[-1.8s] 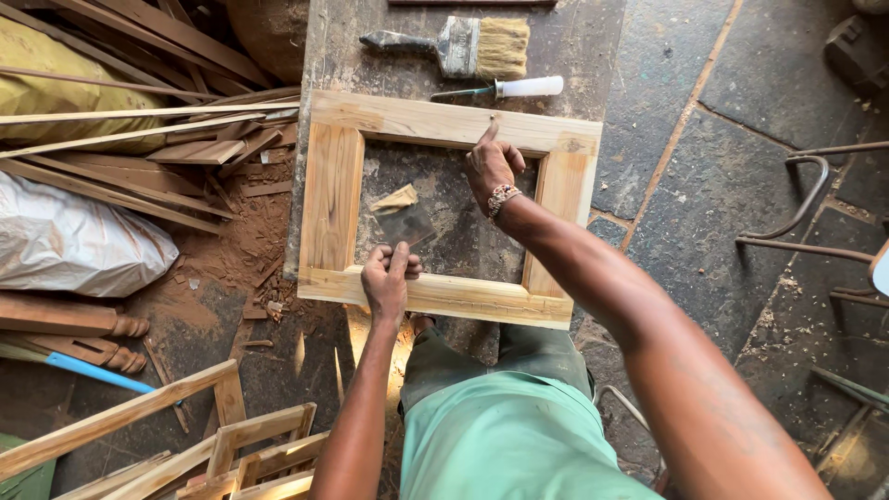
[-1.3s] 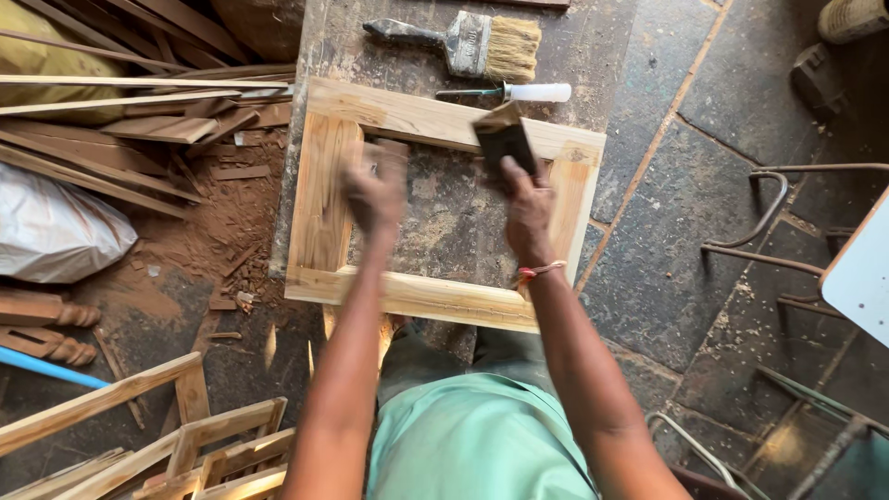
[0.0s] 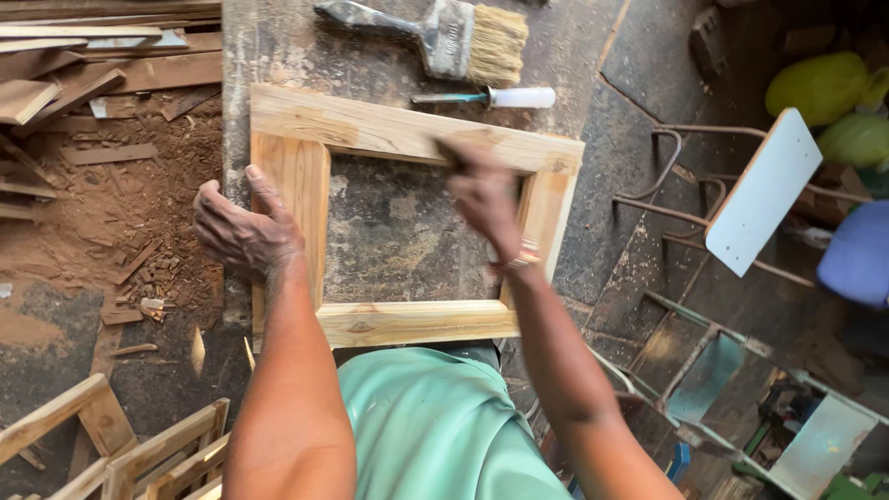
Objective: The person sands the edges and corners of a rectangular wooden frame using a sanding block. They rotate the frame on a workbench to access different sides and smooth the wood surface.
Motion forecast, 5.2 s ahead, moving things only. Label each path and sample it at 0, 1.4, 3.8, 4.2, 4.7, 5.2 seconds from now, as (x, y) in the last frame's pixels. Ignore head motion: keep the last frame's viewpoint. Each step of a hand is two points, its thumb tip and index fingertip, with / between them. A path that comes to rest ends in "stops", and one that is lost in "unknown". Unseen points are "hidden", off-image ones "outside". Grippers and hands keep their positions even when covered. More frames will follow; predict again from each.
rectangular wooden frame: (414, 222) (410, 224) hidden (396, 215) (435, 248) (423, 227)
dark flat sanding block: (456, 156) (420, 151) (617, 270) (588, 342) (556, 388) (540, 392)
right hand: (467, 175)/(447, 156) (445, 172)/(431, 139) (617, 273)/(606, 250) (590, 346)/(582, 320) (558, 390)/(556, 364) (542, 391)/(540, 366)

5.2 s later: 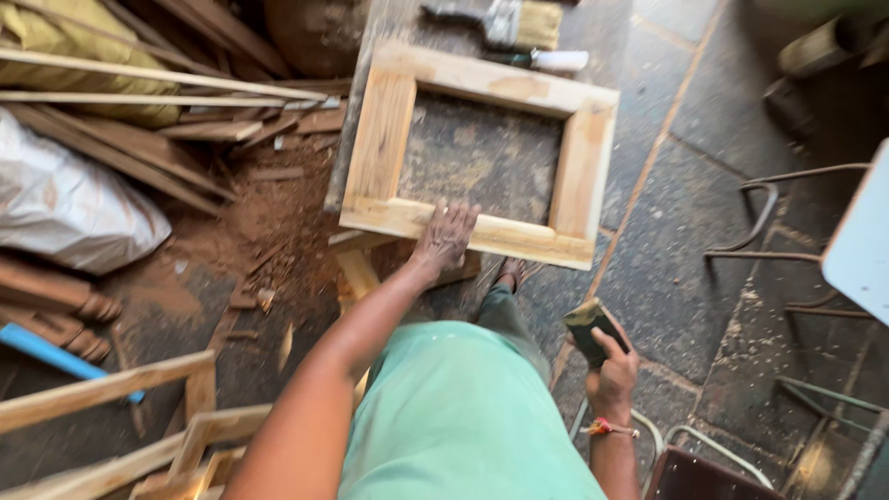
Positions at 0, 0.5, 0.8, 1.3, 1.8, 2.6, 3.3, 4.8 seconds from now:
rectangular wooden frame: (479, 156) (480, 172) (490, 116) (490, 38) (492, 64) (454, 133) (464, 167) (450, 156)
dark flat sanding block: (596, 332) (621, 359) (648, 340) (646, 318) (657, 313) (656, 316) (649, 260) (596, 128)
left hand: (457, 256)/(472, 206) (453, 253)/(468, 219) (490, 130)/(506, 62) outside (473, 7)/outside (446, 92)/(458, 34) (466, 33)/(433, 13) (457, 47)/(412, 25)
right hand: (599, 333)/(597, 310) (624, 354)/(628, 336) (653, 340)/(659, 324) (650, 318)/(654, 302) (662, 311)/(662, 296) (659, 317)/(661, 302) (654, 257)/(649, 242) (598, 136)/(587, 117)

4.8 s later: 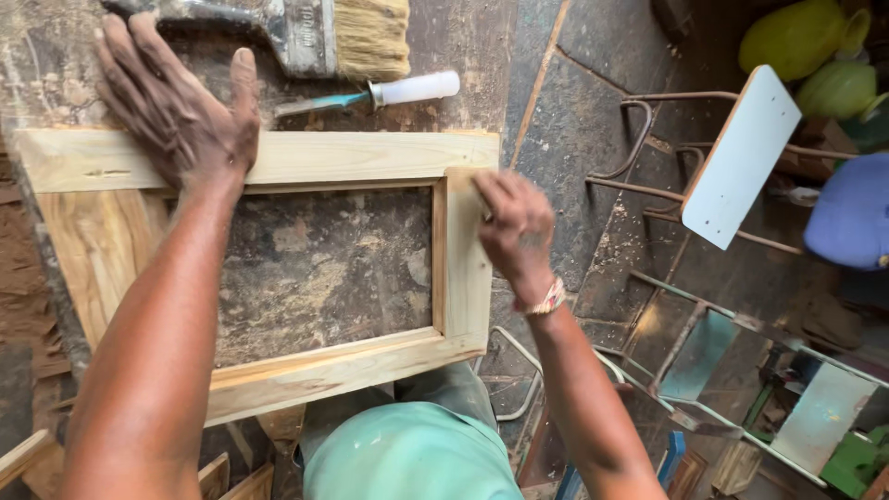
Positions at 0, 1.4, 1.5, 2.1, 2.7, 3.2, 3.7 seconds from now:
rectangular wooden frame: (285, 264) (295, 264) (297, 263) (301, 261) (324, 268) stops
dark flat sanding block: (486, 197) (520, 220) (529, 206) (669, 276) (651, 300) (657, 319) (632, 318)
left hand: (240, 60)/(125, 11) (245, 61)/(139, 28) (244, 63)/(138, 32) (245, 65)/(200, 33) (472, 74)/(466, 79) unknown
right hand: (489, 208)/(473, 180) (525, 217)/(496, 212) (530, 207)/(508, 200) (663, 280)/(668, 255) (647, 300)/(651, 280) (655, 320)/(658, 300) (636, 318)/(634, 293)

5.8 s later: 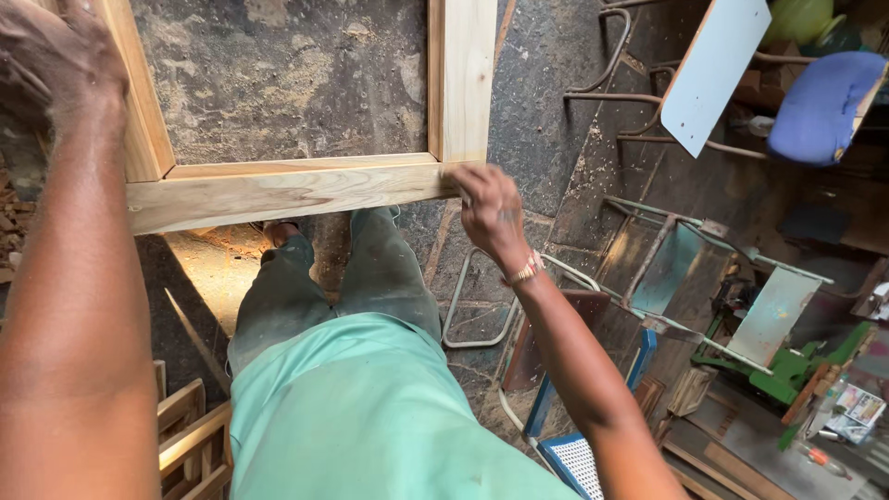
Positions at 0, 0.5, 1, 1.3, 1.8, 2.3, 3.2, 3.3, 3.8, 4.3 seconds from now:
rectangular wooden frame: hidden hidden (295, 64) (298, 64) (261, 56) (267, 69) (243, 61) (246, 61) (247, 65) (311, 98)
dark flat sanding block: (460, 185) (478, 180) (456, 216) (473, 275) (476, 205) (483, 190) (421, 265) (452, 255) (455, 205) (276, 265)
right hand: (475, 176)/(453, 170) (492, 186)/(474, 169) (469, 223)/(449, 201) (473, 276)/(472, 245) (472, 219)/(478, 183) (487, 193)/(478, 177) (418, 267)/(428, 241) (445, 255)/(457, 228) (455, 207)/(464, 183) (278, 270)/(283, 236)

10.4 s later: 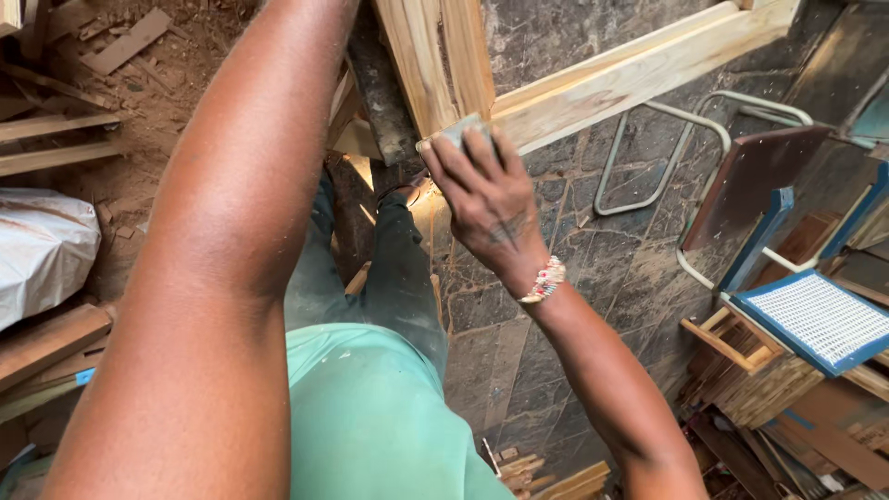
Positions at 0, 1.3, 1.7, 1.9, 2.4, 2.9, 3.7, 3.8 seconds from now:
rectangular wooden frame: hidden hidden hidden hidden outside outside outside (629, 0)
dark flat sanding block: (456, 139) (507, 91) (519, 86) (556, 62) (464, 48) (408, 153) (546, 217) (551, 223)
right hand: (460, 190)/(433, 152) (521, 82)/(514, 85) (547, 68)/(504, 84) (566, 68)/(525, 53) (466, 105)/(470, 40) (419, 178)/(425, 139) (567, 217)/(556, 207) (571, 219)/(559, 209)

